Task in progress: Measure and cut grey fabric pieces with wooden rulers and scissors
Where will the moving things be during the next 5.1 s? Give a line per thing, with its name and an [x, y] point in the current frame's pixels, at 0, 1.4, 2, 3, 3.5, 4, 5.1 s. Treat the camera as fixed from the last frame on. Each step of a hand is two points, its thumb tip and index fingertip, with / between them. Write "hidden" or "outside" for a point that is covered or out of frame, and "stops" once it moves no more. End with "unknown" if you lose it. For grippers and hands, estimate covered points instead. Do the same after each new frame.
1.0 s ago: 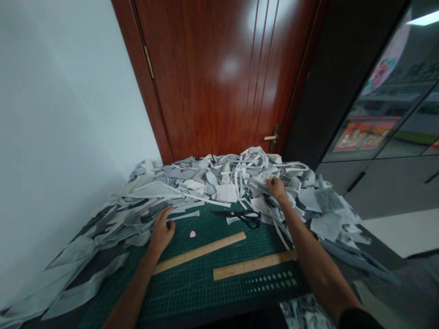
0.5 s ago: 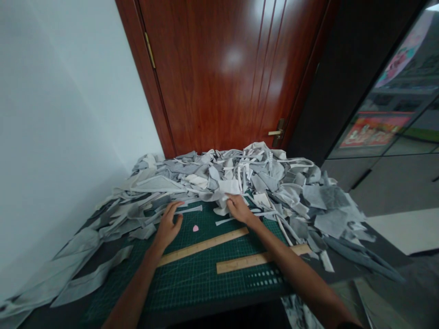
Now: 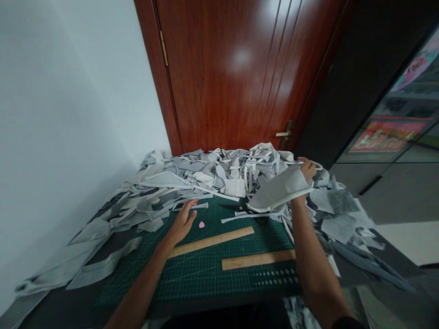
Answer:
light grey hemmed fabric square: [280, 189] [260, 215] stops
white fabric square: [235, 187] [226, 190] [226, 176] [250, 179] [253, 176] [253, 176] hidden
narrow white hemmed fabric scrap: [167, 180] [167, 180] [167, 180] [167, 180] [166, 180] [197, 176] [255, 194]
left hand: [196, 210]/[198, 201] [235, 175]/[235, 168] [224, 163]/[226, 157] [208, 165]/[208, 160] [185, 190]/[183, 184] [192, 165]/[194, 170] [170, 163]/[173, 165]

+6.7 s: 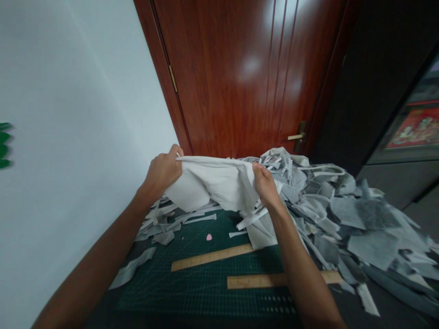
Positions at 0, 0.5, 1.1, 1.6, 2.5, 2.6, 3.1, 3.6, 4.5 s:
wooden ruler: [214, 256] [214, 256] [214, 256] [214, 256] [227, 254] [227, 254] [222, 256] [232, 255] [321, 240]
large light grey fabric piece: [213, 185] [201, 196] [136, 239] [172, 263] [167, 253] [167, 250] [151, 237] [125, 188] hidden
left hand: [174, 162]/[180, 156] [153, 145]/[145, 163] [129, 142]/[123, 151] [199, 224]/[205, 216] [194, 269]/[199, 272] [192, 260]/[197, 262] [159, 207]/[160, 205] [116, 99]/[114, 98] unknown
right hand: [253, 164]/[248, 171] [252, 178]/[255, 184] [189, 253]/[191, 247] [235, 264]/[229, 249] [214, 278]/[213, 247] [205, 272]/[208, 244] [201, 246]/[203, 231] [216, 257]/[213, 250] [265, 224]/[268, 226]

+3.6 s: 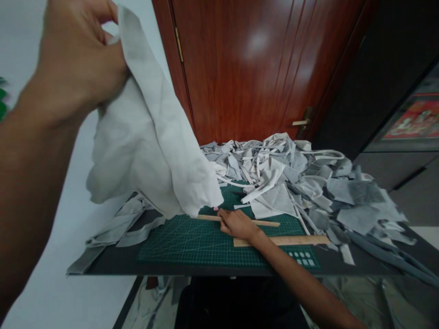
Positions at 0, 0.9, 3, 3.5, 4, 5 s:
wooden ruler: [237, 220] [316, 209] [255, 225] [244, 227] [222, 212] [357, 259]
wooden ruler: [282, 240] [282, 240] [250, 225] [239, 232] [219, 213] [354, 257]
large light grey fabric piece: [151, 146] hidden [199, 229] [196, 160] [158, 145] [174, 173]
right hand: [222, 222]/[219, 217] [267, 197]/[269, 200] [245, 228]/[242, 220] [238, 234]/[234, 222] [211, 218]/[211, 210] [317, 232]/[317, 236]

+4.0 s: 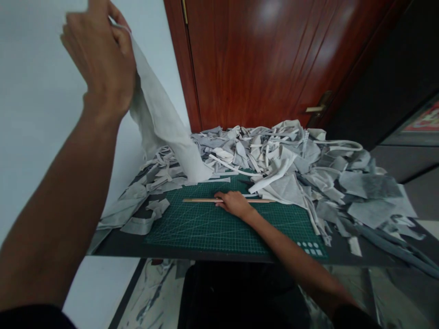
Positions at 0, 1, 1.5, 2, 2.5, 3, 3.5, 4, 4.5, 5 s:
wooden ruler: [232, 200] [369, 253] [329, 234] [240, 203] [239, 204] [239, 208] stops
wooden ruler: [226, 201] [364, 250] [324, 231] [234, 206] [234, 205] [234, 209] stops
pink tailor's chalk: [218, 199] hidden hidden [342, 236] stops
light grey hemmed fabric square: [285, 189] [285, 189] [285, 189] [285, 189] [284, 191] [274, 187] [310, 147] [273, 122] [188, 180] [188, 180]
large light grey fabric piece: [163, 123] [175, 158] [186, 177] [160, 190] [162, 199] stops
left hand: [117, 38]/[112, 19] [159, 120]/[158, 118] [180, 166]/[177, 171] [124, 186]/[128, 184] [235, 207]/[239, 202] [233, 210]/[237, 208] stops
right hand: [218, 205]/[217, 197] [325, 222]/[324, 227] [308, 224]/[302, 216] [234, 208]/[231, 204] [265, 190]/[264, 179] [269, 180]/[265, 177] [321, 128]/[319, 137] [271, 110]/[266, 105] [260, 186]/[256, 182] [264, 191]/[260, 180]

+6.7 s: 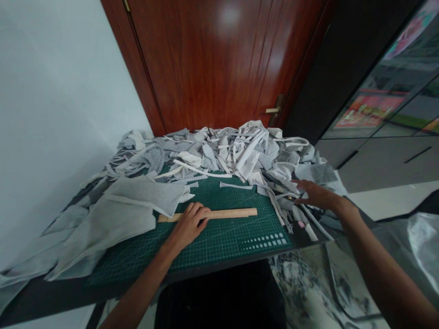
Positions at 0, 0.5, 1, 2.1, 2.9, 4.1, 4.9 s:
wooden ruler: [211, 215] [210, 220] [217, 223] [186, 169] [192, 158] [203, 202] [198, 206]
wooden ruler: [204, 217] [214, 211] [213, 203] [234, 165] [234, 155] [222, 173] [221, 179]
light grey hemmed fabric square: [147, 195] [147, 195] [147, 195] [147, 195] [147, 195] [147, 195] [151, 175]
left hand: [206, 218]/[210, 213] [208, 222]/[213, 225] [205, 220]/[206, 221] [175, 172]/[178, 173] [182, 158]/[184, 160] [194, 205]/[198, 204] [159, 184]/[163, 184]
right hand: [292, 199]/[286, 186] [226, 217]/[222, 209] [219, 204]/[217, 203] [237, 167]/[236, 165] [237, 156]/[237, 155] [232, 178]/[233, 177] [233, 185]/[231, 183]

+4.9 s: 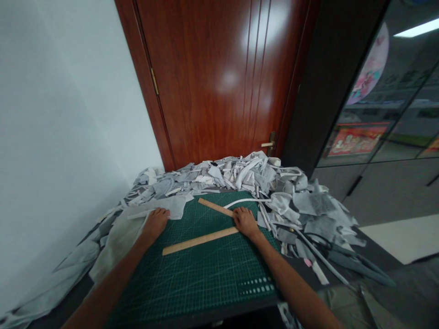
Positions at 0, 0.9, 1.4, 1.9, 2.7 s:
wooden ruler: [202, 239] [218, 221] [215, 212] stops
light grey hemmed fabric square: [161, 208] [168, 250] [179, 251] [196, 244] [195, 262]
left hand: [167, 216]/[171, 217] [173, 188]/[167, 180] [209, 231]/[217, 217] [183, 220]/[186, 220] [163, 310]/[165, 310]
right hand: [236, 216]/[235, 214] [224, 223]/[223, 219] [215, 248]/[212, 225] [237, 206]/[231, 206] [232, 295]/[227, 296]

